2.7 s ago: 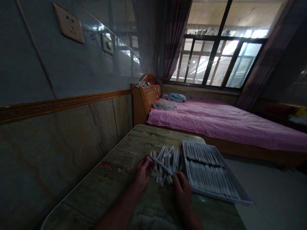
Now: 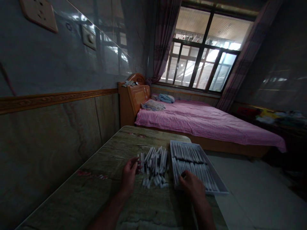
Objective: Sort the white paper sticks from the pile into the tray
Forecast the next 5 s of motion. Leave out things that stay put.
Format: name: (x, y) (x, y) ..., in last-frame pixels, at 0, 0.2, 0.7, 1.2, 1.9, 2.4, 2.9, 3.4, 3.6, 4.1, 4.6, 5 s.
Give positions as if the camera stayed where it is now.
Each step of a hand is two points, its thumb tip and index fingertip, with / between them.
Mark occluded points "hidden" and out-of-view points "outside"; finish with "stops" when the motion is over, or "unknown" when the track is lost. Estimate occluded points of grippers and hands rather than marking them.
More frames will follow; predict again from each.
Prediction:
left hand: (139, 162)/(138, 159) (138, 161)/(136, 159) (138, 169)/(140, 164) (134, 173)/(137, 163) (134, 177)/(136, 165) (137, 165)/(137, 161) (141, 165)/(141, 165) (141, 165)/(142, 164) (142, 166)/(143, 165) (138, 162)/(141, 158) (139, 162)/(142, 161) (143, 164)/(143, 163)
right hand: (181, 176)/(181, 178) (182, 174)/(182, 180) (160, 177)/(157, 178) (155, 182)/(148, 176) (156, 180)/(152, 182) (161, 178)/(158, 173) (167, 177)/(166, 175) (166, 175)/(164, 175) (166, 176)/(163, 175) (156, 183)/(150, 174) (158, 184)/(153, 179) (157, 178)/(154, 177)

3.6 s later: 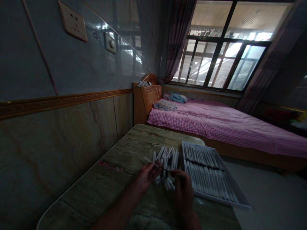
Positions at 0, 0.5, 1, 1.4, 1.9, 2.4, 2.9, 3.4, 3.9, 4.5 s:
white pen-like stick: (153, 163) (150, 159) (150, 159) (153, 162) (158, 166) (159, 167) (158, 165) (158, 166) stops
left hand: (154, 163)/(155, 163) (150, 159)/(153, 156) (151, 160)/(154, 158) (155, 162)/(155, 161) (163, 168)/(161, 166) (164, 168)/(160, 166) (163, 168)/(160, 166) (163, 169)/(160, 167) (164, 169)/(160, 168) (165, 171)/(161, 169)
right hand: (178, 177)/(176, 175) (167, 182)/(162, 173) (169, 183)/(164, 178) (169, 177)/(166, 176) (173, 173)/(171, 171) (172, 174)/(171, 170) (173, 173)/(173, 171) (172, 173)/(171, 170) (171, 174)/(169, 173) (172, 174)/(170, 180)

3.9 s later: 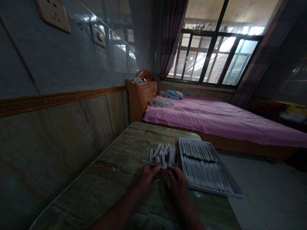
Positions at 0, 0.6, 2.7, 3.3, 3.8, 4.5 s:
white pen-like stick: (154, 164) (155, 165) (163, 158) (155, 165) stops
left hand: (161, 166)/(157, 165) (162, 168)/(158, 167) (159, 158)/(158, 155) (145, 156)/(143, 156) (148, 158)/(145, 157) (150, 158)/(148, 156)
right hand: (169, 171)/(166, 170) (169, 171)/(167, 177) (172, 168)/(168, 173) (165, 173)/(162, 173) (166, 174)/(163, 172) (163, 175)/(158, 177)

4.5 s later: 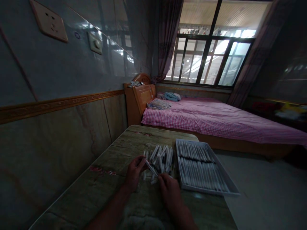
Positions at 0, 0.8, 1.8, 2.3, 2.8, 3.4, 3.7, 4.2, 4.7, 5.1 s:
white pen-like stick: (152, 167) (187, 167) hidden hidden hidden hidden hidden hidden hidden hidden
shallow white tray: (201, 165) (201, 165) (201, 165) (201, 165) (201, 165) (201, 165) (206, 176) (207, 183) stops
pile of white sticks: (160, 160) (160, 160) (161, 164) (162, 164) (165, 168) (166, 167) (167, 169) (168, 174) (166, 173) (162, 167)
left hand: (146, 160)/(145, 158) (145, 156)/(145, 154) (152, 166)/(150, 156) (159, 177)/(159, 162) (160, 181)/(161, 167) (165, 183)/(164, 166) (165, 189)/(166, 171) (163, 185)/(166, 171) (152, 169)/(154, 164) (165, 194)/(169, 179)
right hand: (159, 177)/(155, 179) (191, 173)/(190, 177) unknown

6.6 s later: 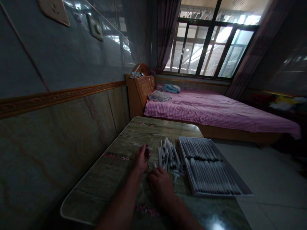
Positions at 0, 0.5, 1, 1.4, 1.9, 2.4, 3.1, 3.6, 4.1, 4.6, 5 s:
white pen-like stick: (145, 148) (147, 149) (149, 149) (151, 151) (150, 150) (150, 151) (151, 148) (150, 149) (159, 153) stops
left hand: (146, 144)/(147, 146) (152, 146)/(150, 147) (153, 146)/(152, 148) (151, 146)/(151, 149) (150, 146)/(150, 148) (151, 146)/(150, 149) (151, 146)/(151, 147) (152, 147)/(152, 148) (163, 155)/(161, 153) stops
right hand: (151, 179)/(147, 181) (177, 162)/(178, 163) (178, 162)/(177, 164) (178, 163)/(177, 163) (170, 168)/(165, 165) (170, 168)/(165, 165) (166, 166)/(167, 156) (161, 173)/(158, 174) (171, 159)/(171, 158) stops

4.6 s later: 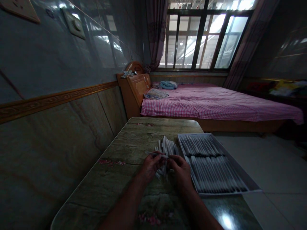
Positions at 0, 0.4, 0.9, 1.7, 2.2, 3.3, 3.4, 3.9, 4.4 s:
left hand: (162, 156)/(160, 154) (163, 156)/(160, 154) (163, 157)/(161, 155) (164, 158)/(162, 156) (165, 158)/(162, 157) (167, 160)/(164, 159) (167, 160)/(164, 159) (159, 170)/(154, 168) unknown
right hand: (169, 159)/(169, 158) (170, 161)/(170, 155) (171, 161)/(171, 156) (172, 162)/(169, 166) (172, 161)/(170, 166) (170, 163)/(168, 170) (170, 163)/(168, 170) (172, 161)/(169, 163) (171, 164)/(169, 163)

